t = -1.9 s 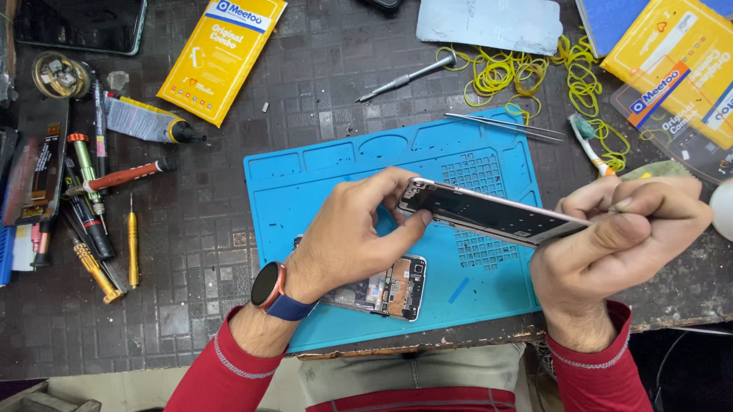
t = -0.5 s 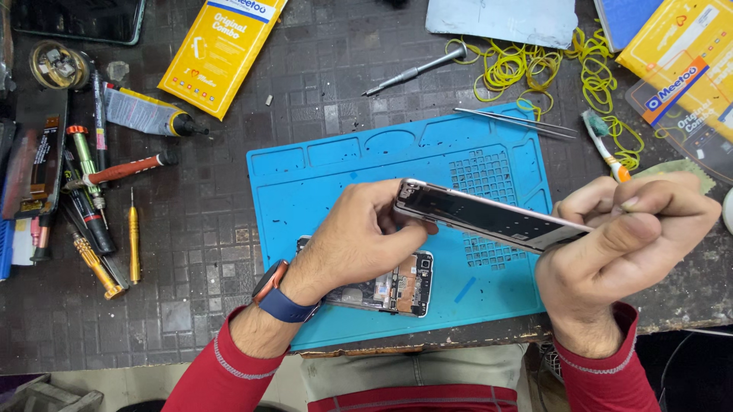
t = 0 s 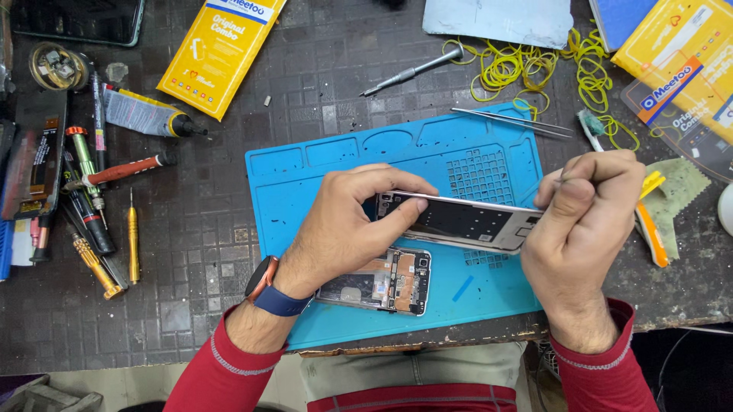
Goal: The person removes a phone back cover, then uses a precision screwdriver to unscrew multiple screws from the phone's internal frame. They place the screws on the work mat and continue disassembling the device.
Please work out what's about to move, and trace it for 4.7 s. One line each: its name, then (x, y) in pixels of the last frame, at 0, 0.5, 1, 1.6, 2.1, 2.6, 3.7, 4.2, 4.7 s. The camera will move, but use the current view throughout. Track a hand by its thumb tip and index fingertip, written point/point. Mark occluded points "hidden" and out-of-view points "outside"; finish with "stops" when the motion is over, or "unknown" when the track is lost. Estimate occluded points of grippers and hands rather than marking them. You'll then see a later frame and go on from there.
phone cover panel with silver rim and black inner plate: (460, 221) (438, 178) (424, 179) (426, 186) (427, 182) (429, 189) (430, 169) (436, 174) (407, 160)
left hand: (418, 205)/(429, 193) (395, 175)/(402, 156) (389, 166)/(393, 147) (384, 169)/(393, 156) (379, 161)/(391, 151) (388, 167)/(397, 152) (388, 166)/(396, 144) (389, 178)/(404, 155) (361, 146)/(366, 129)
right hand: (575, 181)/(574, 188) (529, 177)/(534, 201) (442, 228)/(439, 211) (444, 237)/(449, 226) (437, 256)/(441, 246) (466, 198)/(475, 188) (493, 185)/(494, 178) (506, 176)/(507, 180) (469, 200)/(468, 188)

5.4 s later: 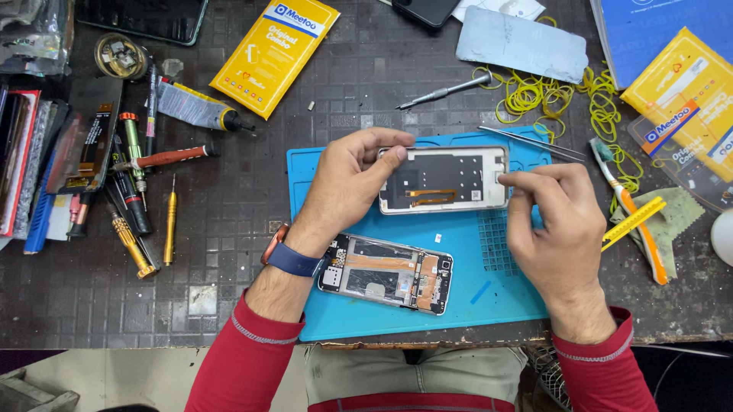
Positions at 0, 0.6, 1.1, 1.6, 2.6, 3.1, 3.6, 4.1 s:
phone cover panel with silver rim and black inner plate: (443, 180) (345, 87) (339, 73) (344, 79) stops
opened phone body with orange flex cable: (386, 274) (386, 274) (386, 274) (386, 274) (430, 226) (453, 194) (476, 235) (420, 259)
yellow Meetoo Original Combo box: (275, 55) (275, 55) (271, 51) (263, 46) (257, 43) stops
left hand: (404, 152)/(412, 140) (302, 93)/(298, 81) (310, 102)/(284, 64) (328, 107)/(316, 76) (417, 238)/(418, 204) (429, 190)/(434, 185) (369, 148)/(421, 179) (369, 122)/(405, 156)
right hand: (520, 187)/(509, 182) (518, 190)/(505, 186) (517, 191)/(506, 188) (443, 282)/(443, 240) (463, 259)/(482, 179) (489, 225)/(519, 164) (504, 207)/(496, 167) (410, 242)/(388, 227)

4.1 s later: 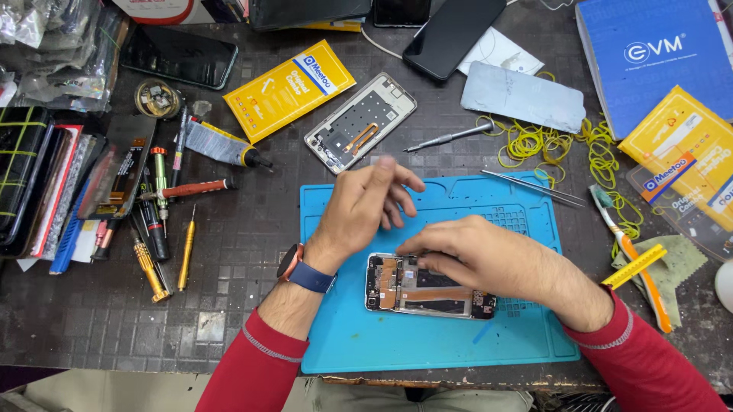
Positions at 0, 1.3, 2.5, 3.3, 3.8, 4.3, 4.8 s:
silver precision screwdriver: (449, 137) (515, 140) (485, 243) (472, 250) (473, 246) (478, 244) (475, 251)
left hand: (387, 157)/(418, 189) (428, 263)/(433, 256) (423, 268)/(421, 260) (428, 269)/(420, 261) (424, 219)/(422, 209) (418, 210)/(417, 166) (420, 211)/(422, 169)
right hand: (421, 270)/(400, 255) (543, 128)/(558, 126) (469, 262)/(492, 217) (464, 269)/(462, 237) (469, 272)/(478, 220) (464, 269)/(486, 237) (470, 270)/(485, 238)

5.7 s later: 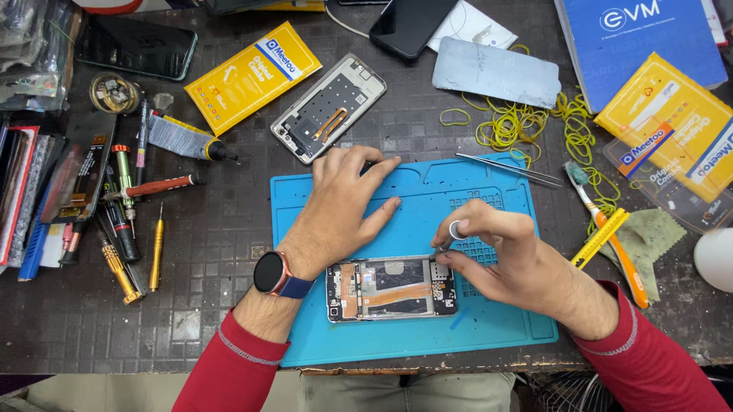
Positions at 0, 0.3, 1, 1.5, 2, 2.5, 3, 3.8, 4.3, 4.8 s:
silver precision screwdriver: (451, 238) (452, 239) (447, 242) (447, 237) (464, 231) (461, 230) (461, 231) (466, 242) (464, 247) (465, 240)
left hand: (396, 206)/(394, 160) (396, 206)/(396, 162) (394, 206)/(395, 162) (399, 216)/(406, 182) (417, 273)/(423, 250) (401, 234)/(404, 225) (405, 243)/(403, 221) (411, 271)/(403, 254) stops
right hand: (441, 264)/(462, 225) (439, 264)/(461, 227) (443, 265)/(455, 230) (442, 266)/(462, 231) (457, 245)/(492, 211) (459, 252)/(479, 215) (460, 251)/(478, 217) (461, 264)/(491, 234) (458, 267)/(482, 235) (458, 266)/(481, 228)

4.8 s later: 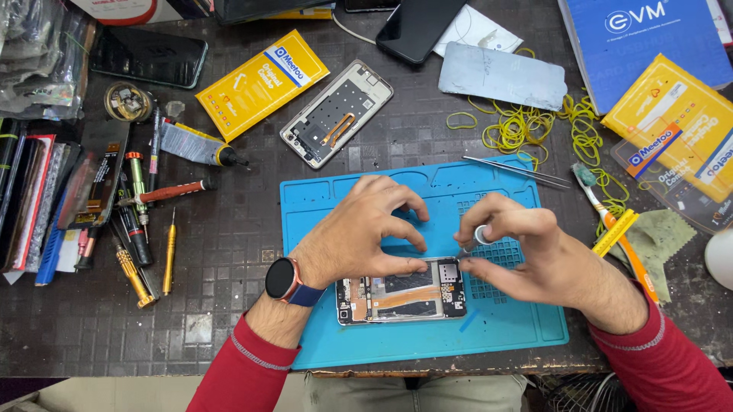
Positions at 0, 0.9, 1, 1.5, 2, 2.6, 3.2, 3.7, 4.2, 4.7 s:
right hand: (467, 269)/(490, 231) (478, 263)/(496, 228) (471, 271)/(500, 234) (462, 278)/(484, 244) (472, 268)/(488, 238) (472, 266)/(491, 226) (463, 266)/(494, 225) (476, 266)/(501, 229) (483, 257)/(496, 223) (486, 258)/(489, 231)

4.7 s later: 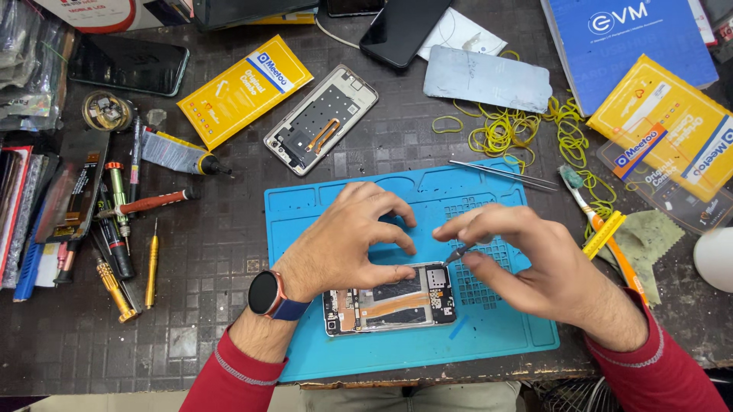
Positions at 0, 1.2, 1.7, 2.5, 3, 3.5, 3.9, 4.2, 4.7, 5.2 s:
silver precision screwdriver: (464, 247) (472, 254) (463, 272) (462, 276) (464, 280) (470, 295) (468, 289) (462, 283) (460, 289) (464, 276)
left hand: (409, 281)/(404, 258) (420, 290)/(417, 275) (395, 247)/(393, 238) (392, 237)/(387, 224) (400, 249)/(391, 225) (410, 274)/(399, 226) stops
right hand: (473, 260)/(474, 233) (485, 260)/(500, 225) (472, 281)/(474, 244) (467, 287)/(468, 250) (469, 290)/(464, 266) (476, 308)/(483, 291) (477, 293)/(468, 279) (464, 289)/(452, 273) (468, 305)/(442, 295) (469, 284)/(450, 264)

